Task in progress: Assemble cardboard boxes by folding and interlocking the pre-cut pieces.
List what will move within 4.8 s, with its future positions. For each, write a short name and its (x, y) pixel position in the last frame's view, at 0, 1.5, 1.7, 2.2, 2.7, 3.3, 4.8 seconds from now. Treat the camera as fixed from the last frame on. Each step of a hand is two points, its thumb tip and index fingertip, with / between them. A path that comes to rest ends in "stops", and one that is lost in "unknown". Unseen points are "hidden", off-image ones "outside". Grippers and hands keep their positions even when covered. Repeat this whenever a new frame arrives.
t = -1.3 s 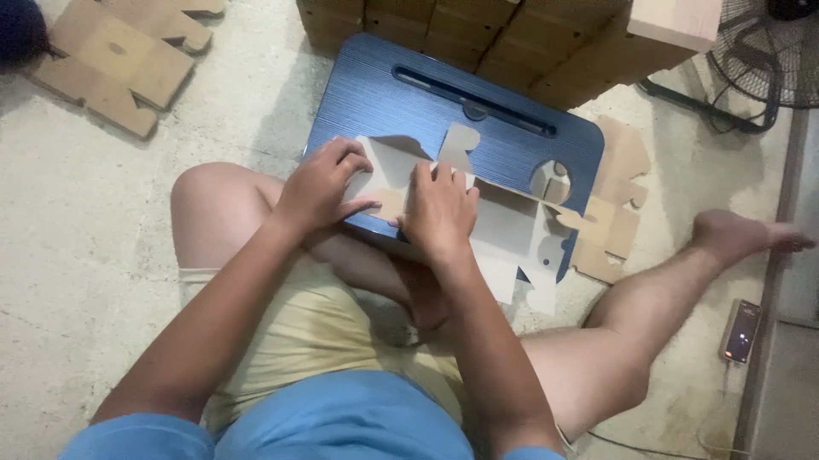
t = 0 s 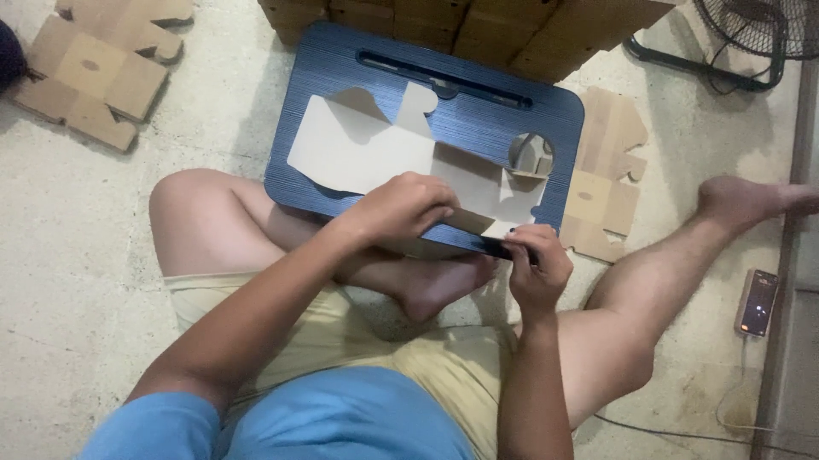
wood-patterned cardboard box: (422, 172) (422, 166) (422, 165) (418, 164) (412, 157) (424, 153) (433, 151)
left hand: (451, 208)/(452, 214) (435, 209)/(440, 211) (437, 209)/(440, 211) (352, 240)/(375, 201) (423, 214)/(418, 207) (438, 210)/(435, 205) (446, 204)/(440, 204)
right hand: (506, 236)/(506, 239) (492, 210)/(479, 210) (476, 212)/(466, 214) (470, 214)/(464, 212) (458, 215)/(456, 217) (459, 216)/(457, 217) (466, 213)/(468, 213)

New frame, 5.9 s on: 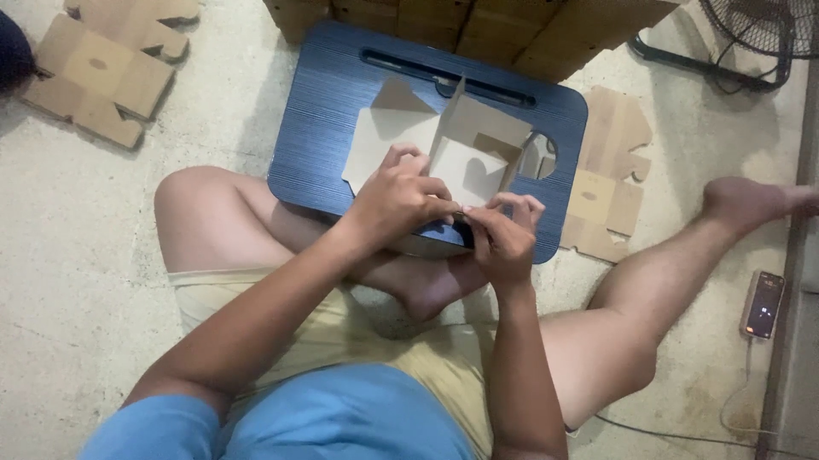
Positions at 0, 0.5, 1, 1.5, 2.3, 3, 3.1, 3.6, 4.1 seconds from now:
wood-patterned cardboard box: (442, 151) (455, 158) (430, 178) (471, 180) (474, 186) (467, 183) stops
left hand: (451, 220)/(450, 212) (414, 159)/(405, 177) (422, 138)/(421, 120) (402, 223)/(409, 220) (386, 196)/(385, 204) (405, 203)/(401, 203) (402, 200)/(398, 201) (413, 211)/(408, 212) (422, 210)/(416, 207)
right hand: (468, 210)/(466, 212) (421, 248)/(419, 231) (442, 228)/(441, 233) (443, 227)/(440, 218) (454, 219)/(448, 209) (445, 224)/(436, 213) (446, 224)/(437, 212) (444, 222)/(436, 212) (455, 219)/(455, 212)

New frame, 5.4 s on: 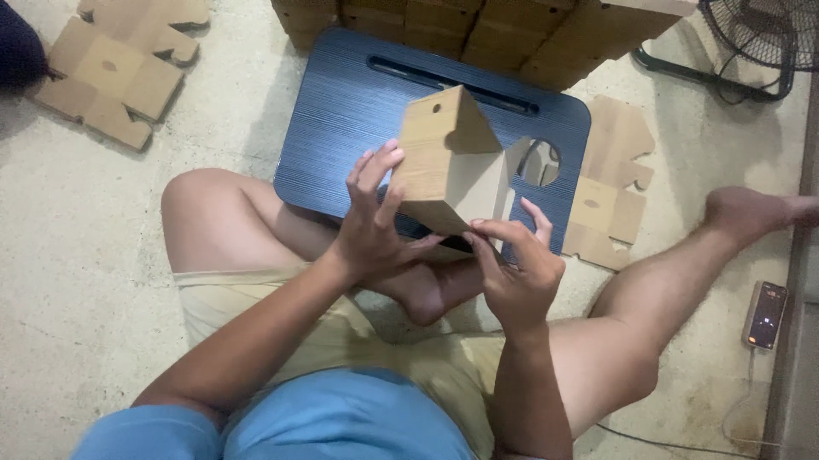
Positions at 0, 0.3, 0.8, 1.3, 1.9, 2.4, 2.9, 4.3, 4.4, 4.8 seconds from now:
wood-patterned cardboard box: (450, 166) (445, 196) (464, 240) (462, 243) (424, 199) (441, 219) (428, 228) (444, 249) (447, 245) (443, 242)
left hand: (454, 232)/(404, 189) (431, 238)/(394, 142) (439, 298)/(450, 195) (453, 304)/(461, 201) (382, 142)/(417, 154) (423, 232)/(391, 139) (404, 226)/(398, 144) (424, 244)/(426, 162) (421, 241)/(424, 156) (415, 236)/(432, 159)
right hand: (467, 230)/(475, 227) (498, 243)/(528, 216) (480, 245)/(493, 226) (477, 252)/(510, 216) (436, 276)/(469, 217) (476, 233)/(506, 210) (461, 247)/(450, 234) (505, 325)/(500, 196) (530, 318)/(512, 190) (549, 315)/(531, 194)

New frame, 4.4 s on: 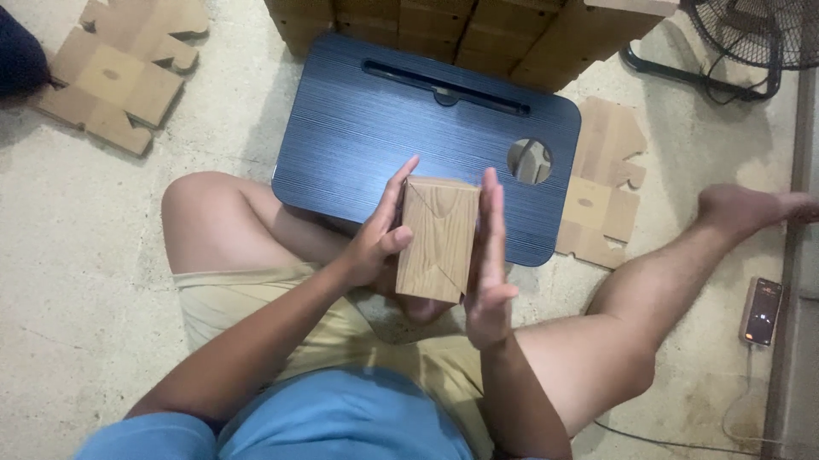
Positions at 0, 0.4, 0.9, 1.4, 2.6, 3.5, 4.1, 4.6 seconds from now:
wood-patterned cardboard box: (438, 239) (435, 237) (406, 257) (331, 210) (275, 68) (283, 62) stops
wood-patterned pre-cut cardboard sheet: (603, 184) (603, 184) (603, 184) (603, 184) (603, 184) (603, 184) (618, 148) (617, 171)
left hand: (413, 235)/(416, 155) (405, 230)/(424, 157) (386, 245)/(408, 192) (295, 191)/(359, 181) (230, 135)/(245, 135) (343, 178)/(340, 186) (426, 170)/(423, 168) (436, 179)/(432, 177)
right hand: (516, 306)/(499, 184) (535, 303)/(519, 189) (426, 319)/(449, 198) (359, 264)/(364, 200) (262, 108)/(255, 92) (561, 161)/(557, 148) (599, 196)/(667, 202) (594, 216)/(653, 223)

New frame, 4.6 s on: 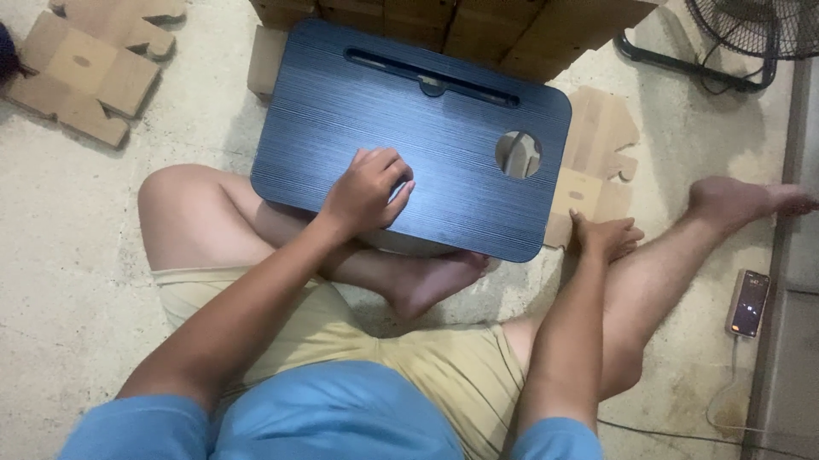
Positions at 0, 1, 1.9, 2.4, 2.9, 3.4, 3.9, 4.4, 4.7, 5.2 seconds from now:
wood-patterned pre-cut cardboard sheet: (592, 172) (474, 161) (400, 181) (389, 180) (390, 179) (393, 181) (392, 179) (388, 181) (390, 182) (448, 183)
left hand: (412, 184)/(408, 182) (428, 321)/(422, 310) (433, 222)/(447, 168) (437, 225)/(454, 169) (436, 214)/(448, 164) (427, 216)/(447, 163) (432, 218)/(445, 159) (432, 207)/(444, 154) (419, 188)/(438, 163) (411, 207)/(430, 178)
right hand: (570, 215)/(627, 222) (462, 218)/(464, 233) (472, 232)/(524, 202) (456, 230)/(476, 196) (405, 257)/(445, 212) (417, 193)/(455, 152) (421, 218)/(452, 172) (438, 241)/(465, 194) (436, 248)/(472, 198) (541, 241)/(544, 215)

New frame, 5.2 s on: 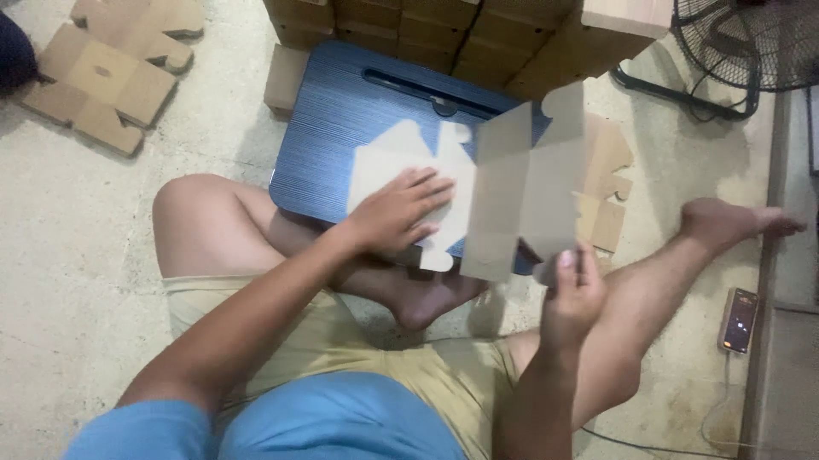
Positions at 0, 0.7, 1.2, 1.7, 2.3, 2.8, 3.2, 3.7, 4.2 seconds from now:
wood-patterned pre-cut cardboard sheet: (471, 198) (444, 192) (441, 194) (435, 190) (425, 196) (425, 198) (427, 198) (434, 200) (439, 203)
left hand: (436, 221)/(455, 193) (442, 219)/(454, 173) (438, 222)/(445, 175) (433, 218)/(401, 165) (447, 214)/(404, 163) (445, 214)/(400, 167) (448, 210)/(402, 153) (491, 206)/(485, 163) (499, 256)/(499, 209)
right hand: (565, 258)/(567, 233) (426, 257)/(446, 216) (441, 176)/(479, 134) (429, 258)/(474, 209) (433, 244)/(477, 203) (443, 243)/(476, 204) (444, 245)/(478, 203) (500, 235)/(487, 195) (510, 222)/(510, 234)

